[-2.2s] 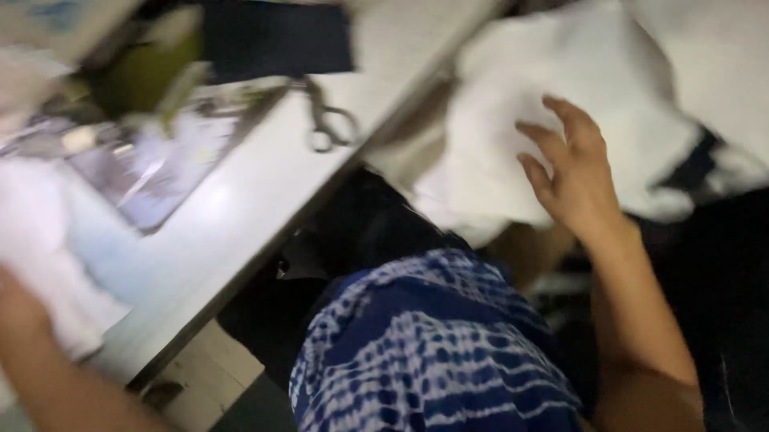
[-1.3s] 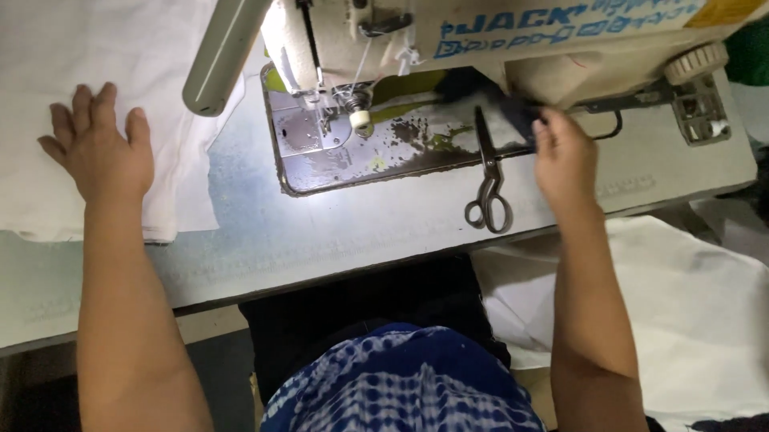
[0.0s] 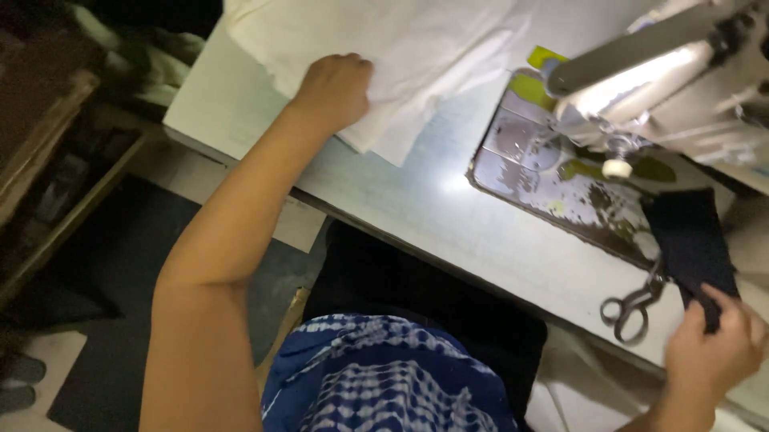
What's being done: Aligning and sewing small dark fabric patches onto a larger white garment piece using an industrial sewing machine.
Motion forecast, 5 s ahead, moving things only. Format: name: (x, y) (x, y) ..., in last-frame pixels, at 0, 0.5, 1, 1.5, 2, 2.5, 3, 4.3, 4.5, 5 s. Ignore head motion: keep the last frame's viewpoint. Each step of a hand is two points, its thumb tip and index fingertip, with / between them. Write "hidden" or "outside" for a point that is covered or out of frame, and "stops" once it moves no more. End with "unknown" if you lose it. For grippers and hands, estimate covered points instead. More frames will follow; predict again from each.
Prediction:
dark rectangular fabric patch: (693, 246) (702, 260) (711, 253) (711, 253) (711, 253) (696, 255) (719, 272) (489, 177) (519, 191) (712, 222)
dark rectangular fabric patch: hidden hidden hidden hidden hidden hidden (716, 257) (716, 257) (707, 250) outside
white fabric panel: (373, 54) (357, 32) (405, 200) (419, 180) (434, 169) (450, 172) stops
left hand: (351, 92)/(356, 87) outside/(337, 10) (434, 231)/(457, 202) (494, 220)/(515, 183) (504, 192)/(522, 172) (511, 189)/(530, 170) (572, 244)/(630, 206) (453, 144)/(449, 139) (495, 169)/(500, 169) (715, 212)/(744, 190)
right hand: (701, 305)/(706, 285) (713, 303)/(736, 280) (519, 263)/(517, 238) (542, 204)/(559, 175) (717, 282)/(718, 267) (747, 319)/(767, 323) (733, 303)/(739, 295) (609, 223)/(623, 212) (731, 296)/(750, 285) outside

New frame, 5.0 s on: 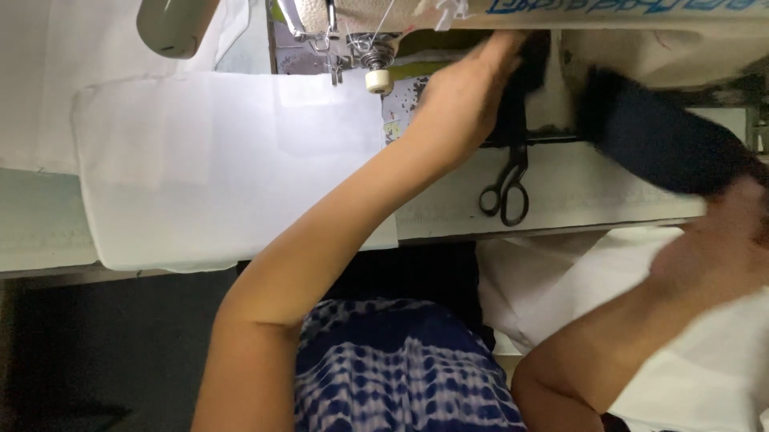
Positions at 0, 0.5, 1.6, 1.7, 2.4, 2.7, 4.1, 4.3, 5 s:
dark rectangular fabric patch: (519, 84) (489, 64) stops
dark rectangular fabric patch: (667, 134) (418, 184) (296, 141) (304, 166) (300, 144) (299, 145) (266, 79) (265, 77) (331, 161)
white fabric panel: (234, 170) (234, 170) (234, 170) (234, 170) (234, 170) (234, 170) (231, 161) (231, 163) (358, 185)
left hand: (507, 77)/(518, 42) (399, 197)/(390, 180) (204, 163)/(178, 132) (217, 194)/(195, 159) (213, 154)/(169, 124) (320, 164)/(330, 143) (294, 101)/(322, 82) (287, 87)/(315, 74) (308, 144)/(312, 134)
right hand: (729, 186)/(737, 204) (410, 229)/(412, 174) (347, 149)/(358, 105) (352, 163)/(368, 123) (357, 142)/(373, 128) (364, 140)/(375, 127) (318, 258)/(309, 230) (321, 243)/(306, 234) (430, 217)/(438, 164)

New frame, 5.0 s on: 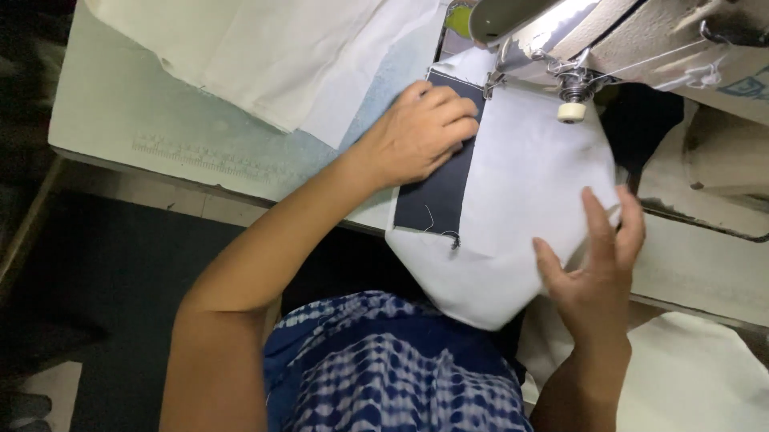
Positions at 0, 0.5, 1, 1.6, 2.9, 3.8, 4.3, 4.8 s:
dark rectangular fabric patch: (440, 162) (444, 145) (459, 55) (483, 35) (406, 94) (431, 26) (424, 27) (424, 27)
white fabric panel: (511, 192) (513, 175) (511, 125) (515, 97) (436, 20) outside outside outside
white fabric panel: hidden hidden hidden hidden (229, 18) (229, 18) (244, 22) outside
left hand: (451, 141)/(461, 134) (444, 180)/(470, 167) (440, 124)/(473, 127) (459, 3)/(485, 5) (417, 121)/(470, 125) (390, 41)/(420, 23) (284, 39)/(298, 37) (230, 57)/(242, 51)
right hand: (549, 242)/(589, 197) (581, 223)/(585, 196) (604, 128)/(606, 117) (594, 108)/(666, 80) (520, 152)/(503, 143) (541, 135)/(523, 111) (541, 133)/(525, 113) (545, 136)/(529, 113)

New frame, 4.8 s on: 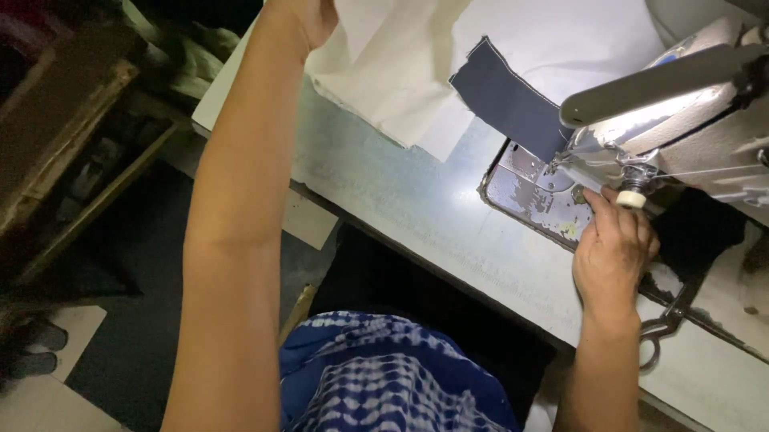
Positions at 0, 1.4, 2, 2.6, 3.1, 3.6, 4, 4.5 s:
dark rectangular fabric patch: (697, 232) (697, 232) (697, 232) (700, 226) (600, 296) (477, 226) (499, 222) (480, 206)
white fabric panel: (361, 36) (473, 241) (475, 240) (517, 242) stops
left hand: (351, 91)/(362, 89) (425, 209)/(415, 176) (437, 172)/(452, 153) (481, 236)/(500, 202) (455, 213)/(474, 190) (449, 193)/(449, 172) (444, 184)/(452, 175) (440, 184)/(441, 168)
right hand: (596, 218)/(585, 195) (517, 296)/(533, 273) (568, 355)/(561, 331) (684, 260)/(679, 241) (604, 273)/(612, 247) (474, 268)/(493, 204) (540, 256)/(551, 234) (487, 171)/(482, 170)

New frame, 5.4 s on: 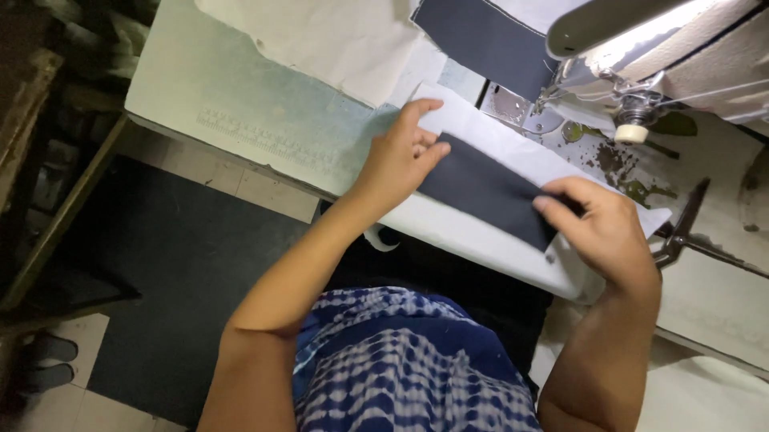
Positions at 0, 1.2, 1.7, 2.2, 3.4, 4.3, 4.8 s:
dark rectangular fabric patch: (490, 192) (472, 156) (455, 134) (474, 91) (492, 170) (508, 127) (527, 63)
white fabric panel: (511, 196) (470, 201) (468, 195) (476, 187) (588, 201) (595, 181) (597, 124)
left hand: (446, 147)/(441, 107) (505, 188)/(523, 187) (478, 163)/(513, 171) (476, 120)/(523, 131) (500, 112)/(503, 112) (468, 183)/(502, 185) (491, 95)/(533, 103)
right hand: (541, 203)/(541, 196) (580, 197)/(585, 175) (532, 176)/(531, 149) (571, 158)/(561, 139) (615, 248)/(679, 197) (656, 212)/(648, 189) (698, 110)/(691, 125)

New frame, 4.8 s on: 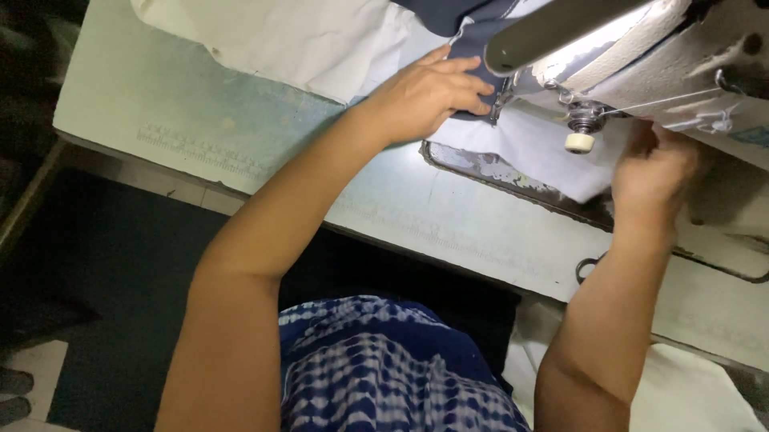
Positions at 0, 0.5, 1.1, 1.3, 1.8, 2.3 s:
dark rectangular fabric patch: (477, 72) (473, 69) (440, 127) (450, 136) (439, 118) (452, 76)
dark rectangular fabric patch: (447, 10) outside (306, 84) (314, 88) (314, 88) (323, 60)
white fabric panel: (547, 132) (544, 125) (457, 52) (455, 51) (450, 55) (450, 33)
metal scissors: (589, 269) (589, 269) (589, 269) (589, 269) (626, 255) (618, 266)
left hand: (446, 102)/(487, 110) (511, 20)/outside (362, 120)/(392, 93) (454, 115)/(467, 125) (429, 124)/(454, 151) (409, 83)/(462, 72)
right hand: (642, 115)/(637, 128) (625, 109)/(647, 101) (649, 121)/(671, 111) (599, 171)/(609, 164) (601, 264)/(605, 247) (603, 301)/(617, 288)

